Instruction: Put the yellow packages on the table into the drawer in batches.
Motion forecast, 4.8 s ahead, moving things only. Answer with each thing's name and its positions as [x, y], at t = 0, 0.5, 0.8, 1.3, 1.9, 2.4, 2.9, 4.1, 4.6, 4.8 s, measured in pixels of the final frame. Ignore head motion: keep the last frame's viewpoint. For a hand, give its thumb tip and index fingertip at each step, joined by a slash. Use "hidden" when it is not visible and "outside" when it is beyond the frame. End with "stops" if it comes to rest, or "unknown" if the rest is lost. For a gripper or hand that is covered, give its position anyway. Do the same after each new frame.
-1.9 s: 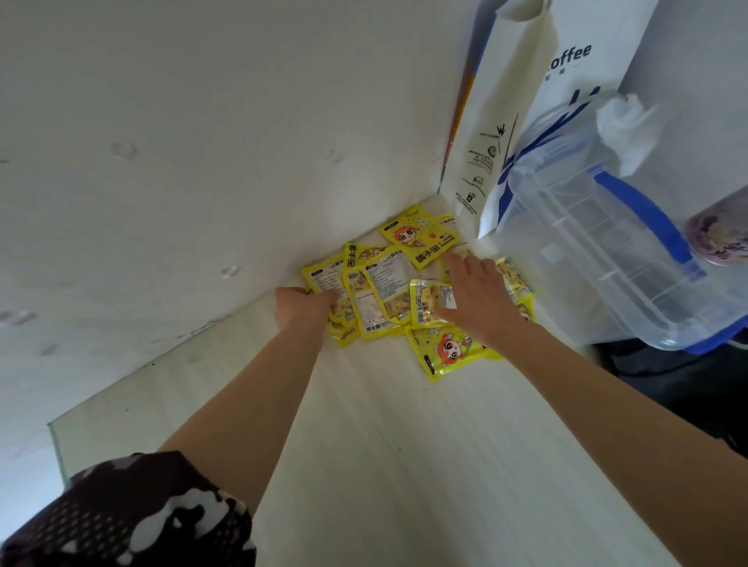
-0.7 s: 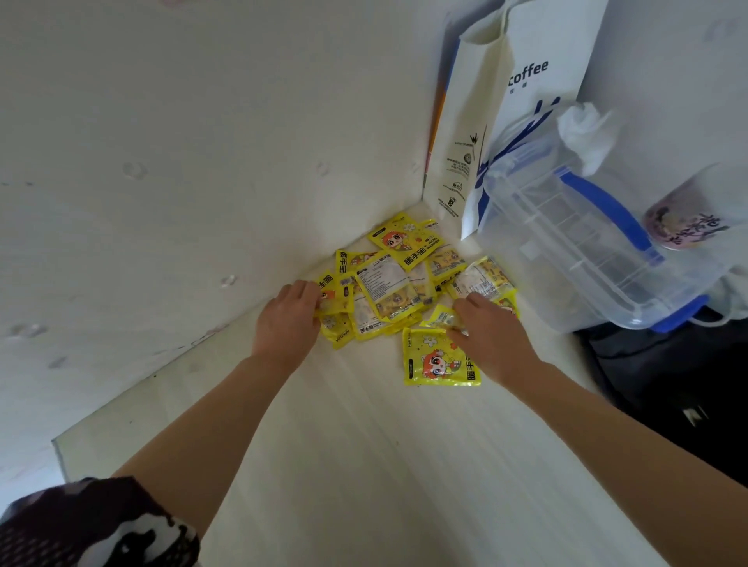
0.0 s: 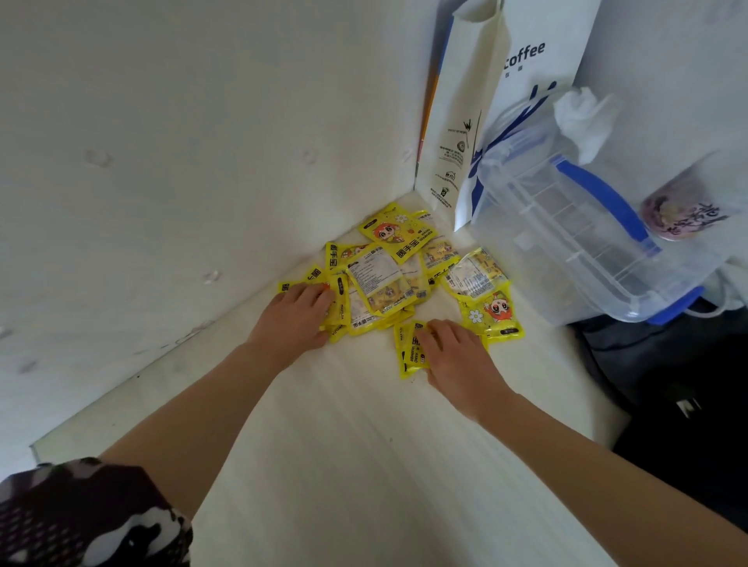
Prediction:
bunch of yellow packets: [313, 298] [314, 305] [309, 334] [329, 355] [363, 272] [380, 289] [377, 310] outside outside outside
bunch of yellow packets: [428, 346] [427, 344] [426, 348] [426, 354] [485, 298] [472, 317] [469, 326] outside outside outside
left hand: [314, 352]/[320, 306] [332, 357]/[328, 309] [295, 355]/[310, 338] [315, 373]/[314, 356] [346, 289]/[369, 266] [349, 320]/[380, 277] [341, 343]/[359, 310] outside outside outside
right hand: [440, 388]/[428, 341] [447, 380]/[427, 340] [452, 384]/[430, 348] [464, 391]/[442, 362] [509, 334]/[492, 298] [489, 338]/[478, 306] [494, 354]/[475, 306] outside outside outside

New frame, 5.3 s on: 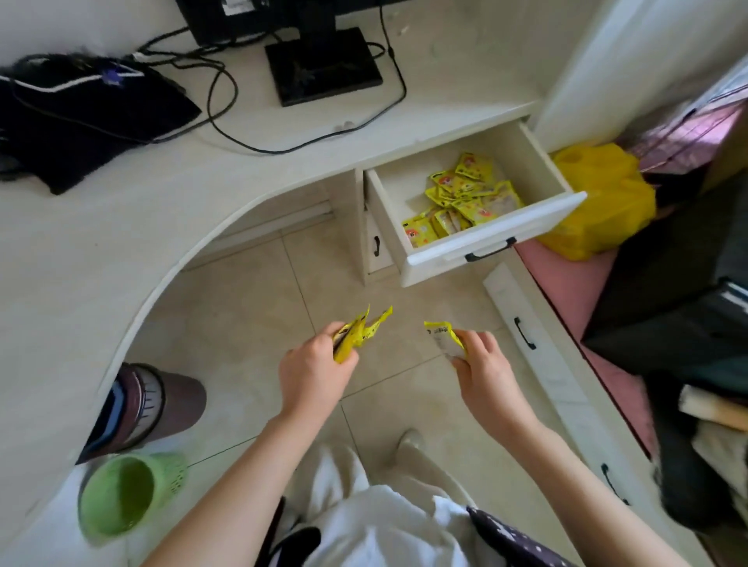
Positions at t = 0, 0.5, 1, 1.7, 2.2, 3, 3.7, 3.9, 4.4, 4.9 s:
bunch of yellow packets: [354, 334] [433, 243] [441, 192] [415, 201] [405, 205] [405, 205] [405, 205] hidden hidden hidden
bunch of yellow packets: [446, 340] [506, 267] [498, 197] [435, 195] [427, 194] [427, 194] [427, 194] hidden hidden hidden
left hand: [349, 350]/[346, 333] [433, 257]/[425, 262] [447, 196]/[443, 194] [429, 190]/[413, 209] [433, 209]/[408, 207] [393, 286]/[380, 279] [190, 421]/[180, 414] [117, 426]/[107, 420] outside outside
right hand: [460, 358]/[449, 335] [526, 269]/[517, 252] [514, 175]/[516, 163] [459, 179]/[452, 173] [489, 185]/[480, 181] [424, 243]/[407, 240] [234, 322]/[221, 319] [169, 319]/[159, 315] [6, 303]/[0, 302] outside

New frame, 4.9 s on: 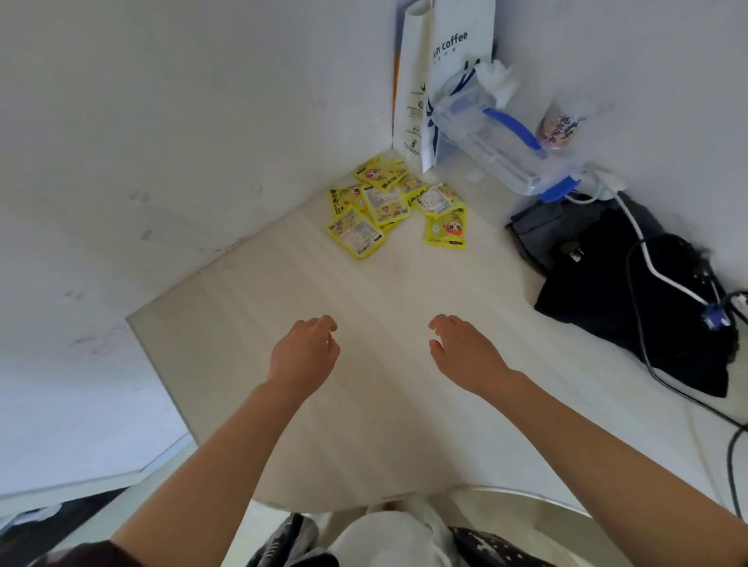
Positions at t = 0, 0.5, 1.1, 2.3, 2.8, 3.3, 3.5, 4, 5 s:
stack of yellow packets: [356, 233] [356, 233] [359, 233] [350, 189] [361, 205] [348, 225] [343, 232] [349, 221] [370, 187]
stack of yellow packets: [445, 228] [445, 228] [445, 229] [396, 190] [393, 201] [405, 220] [423, 232] [448, 217] [420, 186]
left hand: [328, 332]/[332, 323] [335, 271]/[337, 267] [353, 224]/[330, 227] [341, 191]/[339, 187] [350, 197]/[349, 189] [340, 223]/[335, 218] [337, 231]/[332, 221] [348, 217]/[329, 207] [372, 187]/[368, 186]
right hand: [434, 336]/[433, 322] [443, 271]/[443, 264] [444, 221]/[470, 219] [400, 192]/[407, 192] [391, 201]/[399, 200] [406, 217]/[421, 211] [422, 229]/[428, 230] [446, 216]/[448, 217] [420, 186]/[425, 188]

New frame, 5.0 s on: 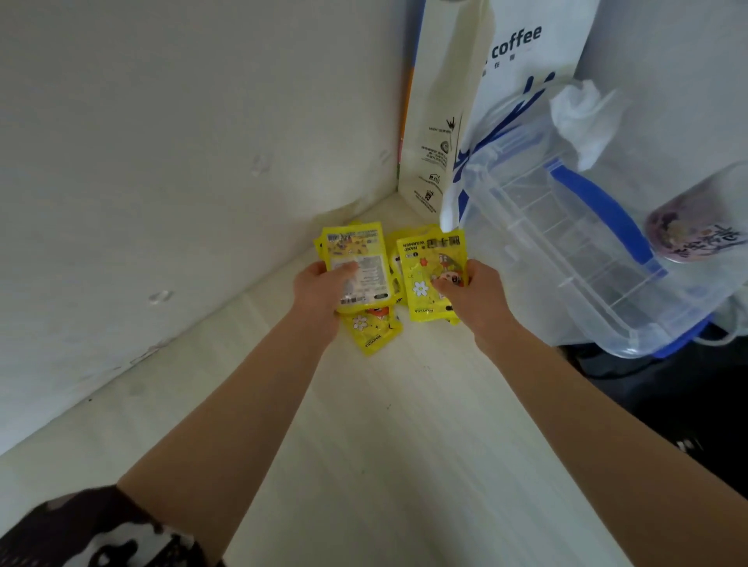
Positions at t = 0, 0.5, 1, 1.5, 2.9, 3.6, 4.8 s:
stack of yellow packets: [356, 268] [321, 373] [319, 478] outside outside outside outside
stack of yellow packets: [432, 275] [470, 366] [490, 466] outside hidden hidden outside
left hand: [359, 272]/[353, 265] [318, 381]/[315, 371] [312, 490]/[309, 469] outside outside outside outside
right hand: [432, 276]/[440, 280] [469, 370]/[479, 371] [492, 480]/[497, 470] outside unknown

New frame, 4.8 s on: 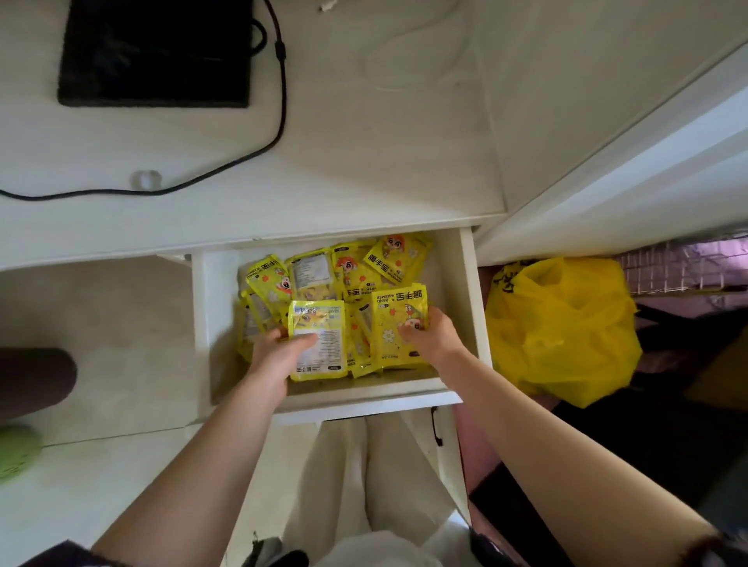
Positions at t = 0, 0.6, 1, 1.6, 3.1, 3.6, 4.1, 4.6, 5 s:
stack of yellow packets: [318, 339] [304, 348] [295, 348] [295, 348] hidden hidden hidden hidden hidden
stack of yellow packets: [399, 325] [386, 337] [390, 336] [390, 336] hidden hidden hidden hidden hidden
left hand: [320, 339]/[302, 330] [284, 361]/[268, 341] [267, 384]/[264, 368] [104, 529]/[102, 500] outside outside outside outside outside
right hand: [400, 325]/[409, 319] [424, 345]/[427, 350] [404, 347]/[405, 332] [188, 447]/[183, 419] outside outside outside outside outside

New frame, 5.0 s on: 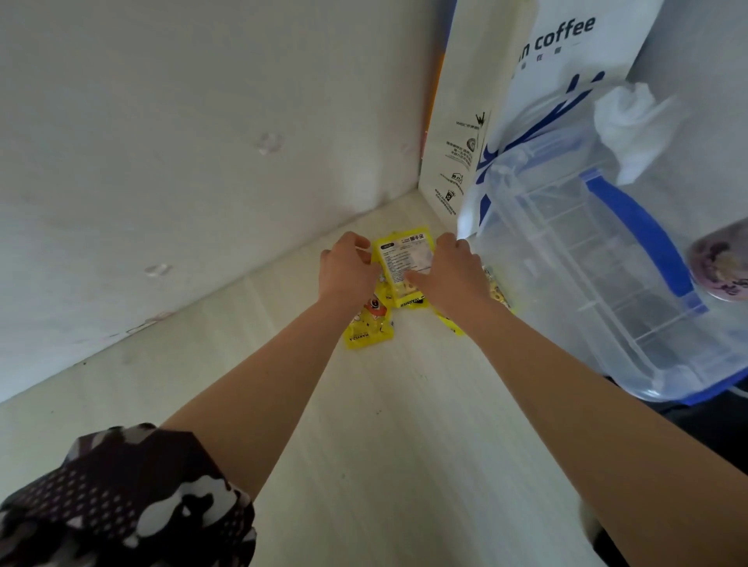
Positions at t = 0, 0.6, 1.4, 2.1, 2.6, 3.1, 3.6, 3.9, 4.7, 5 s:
small stack of yellow packets: [374, 304] [379, 289] [371, 297] [347, 318] [336, 333] [310, 450] outside outside outside outside
small stack of yellow packets: [408, 263] [437, 272] [441, 312] [424, 324] [423, 323] [450, 432] outside outside outside outside
left hand: [371, 266]/[369, 246] [357, 280]/[357, 263] [386, 294]/[329, 265] [361, 329]/[326, 275] [350, 340]/[309, 281] [331, 456]/[281, 408] outside/[286, 566] outside outside outside
right hand: [404, 272]/[442, 248] [426, 278]/[451, 271] [440, 311]/[474, 299] [434, 321]/[449, 302] [431, 318]/[441, 301] [459, 429]/[473, 427] outside outside outside outside

